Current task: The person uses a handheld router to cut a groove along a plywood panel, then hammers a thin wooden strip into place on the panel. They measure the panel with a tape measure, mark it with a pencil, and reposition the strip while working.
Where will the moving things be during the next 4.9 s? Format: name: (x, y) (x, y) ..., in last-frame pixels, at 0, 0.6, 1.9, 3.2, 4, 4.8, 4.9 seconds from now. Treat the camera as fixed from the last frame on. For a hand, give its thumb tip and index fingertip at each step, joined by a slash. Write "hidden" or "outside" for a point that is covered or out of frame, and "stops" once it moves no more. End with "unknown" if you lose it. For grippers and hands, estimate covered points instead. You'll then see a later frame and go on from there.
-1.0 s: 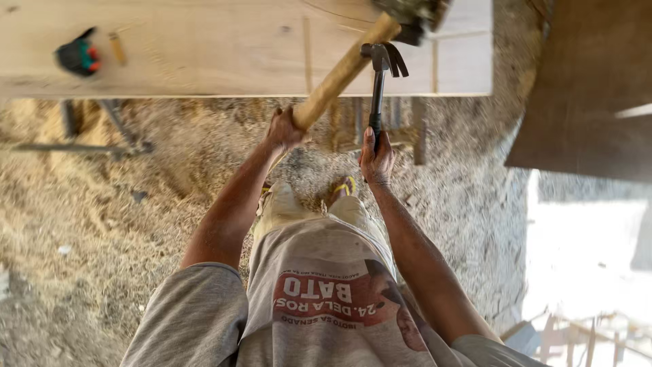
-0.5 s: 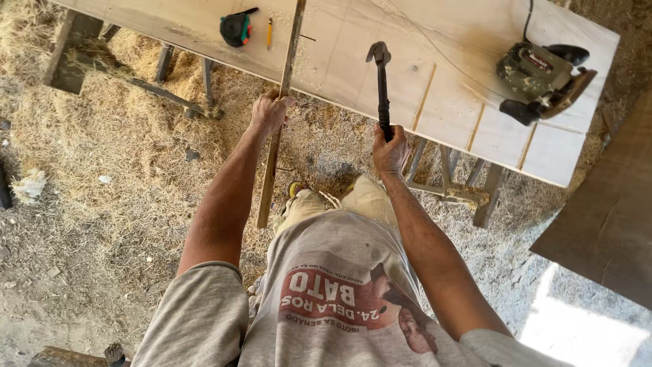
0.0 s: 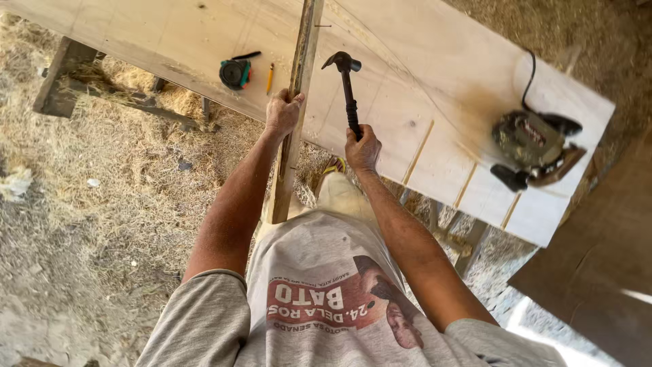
long wooden strip: (298, 82) outside (223, 38) stops
black claw hammer: (347, 90) outside (286, 15) stops
black and teal tape measure: (235, 72) (235, 72) (371, 150) (371, 155) (413, 174) (322, 131) (318, 129)
short yellow pencil: (270, 79) (270, 79) hidden hidden (436, 232) (406, 177) (401, 172)
left hand: (302, 94)/(294, 100) (233, 44)/(227, 25) (367, 163)/(366, 150) (376, 163)/(362, 151) (412, 175)/(404, 172) (333, 142)/(318, 124) (327, 140)/(314, 123)
right hand: (349, 129)/(356, 129) (282, 47)/(289, 42) (372, 157)/(369, 158) (466, 213)/(457, 216) (423, 222)/(415, 224) (393, 171)/(387, 175) (389, 167)/(383, 171)

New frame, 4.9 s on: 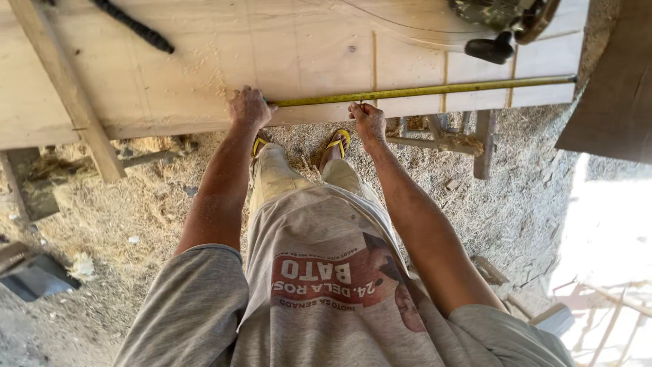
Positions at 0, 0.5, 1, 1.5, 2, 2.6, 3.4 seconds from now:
black and teal tape measure: (261, 104) (266, 105) (254, 107) (251, 112) stops
short yellow pencil: (361, 106) (346, 107) (346, 98) (353, 96) (345, 101) (333, 97) (338, 94)
left hand: (279, 108)/(258, 98) (282, 108)/(261, 97) (269, 108)/(248, 100) (260, 115)/(241, 110) (263, 112)/(241, 111) (254, 115)/(238, 112) (251, 114)/(240, 112)
right hand: (352, 103)/(350, 110) (335, 106)/(337, 109) (330, 97)/(339, 94) (337, 103)/(351, 105) (330, 106)/(346, 97) (315, 107)/(334, 99) (318, 107)/(337, 97)

